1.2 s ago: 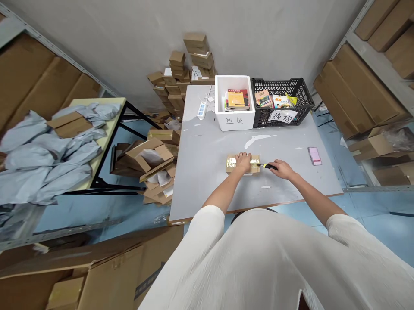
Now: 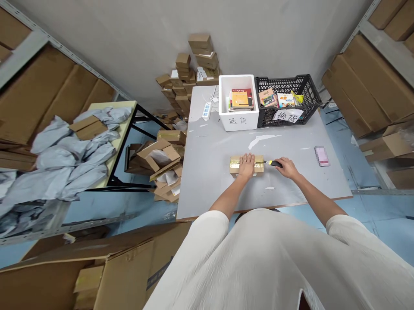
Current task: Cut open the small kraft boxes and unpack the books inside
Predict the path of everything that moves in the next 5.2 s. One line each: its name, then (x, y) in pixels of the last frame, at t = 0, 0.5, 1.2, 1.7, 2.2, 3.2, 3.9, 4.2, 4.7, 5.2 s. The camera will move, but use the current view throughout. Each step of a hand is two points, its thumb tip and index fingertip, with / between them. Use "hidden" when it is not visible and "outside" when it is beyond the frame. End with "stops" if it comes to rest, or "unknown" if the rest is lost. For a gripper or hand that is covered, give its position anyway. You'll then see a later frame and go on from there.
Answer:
small taped kraft box: (247, 164) (247, 165) (246, 167) (248, 166) (249, 166) (257, 165) stops
black and yellow utility knife: (275, 163) (285, 163) (287, 165) (284, 171) stops
left hand: (254, 163)/(254, 155) (254, 170)/(252, 159) (253, 174)/(249, 162) (249, 169)/(250, 162) (239, 170)/(235, 158) (245, 172)/(245, 162) (247, 179)/(249, 167) (247, 178)/(252, 168) (246, 176)/(243, 158) (248, 178)/(247, 156)
right hand: (275, 166)/(273, 162) (286, 167)/(285, 164) (282, 169)/(285, 167) (262, 163)/(262, 155) (263, 168)/(261, 158) (269, 159)/(268, 152) (267, 161)/(267, 152) stops

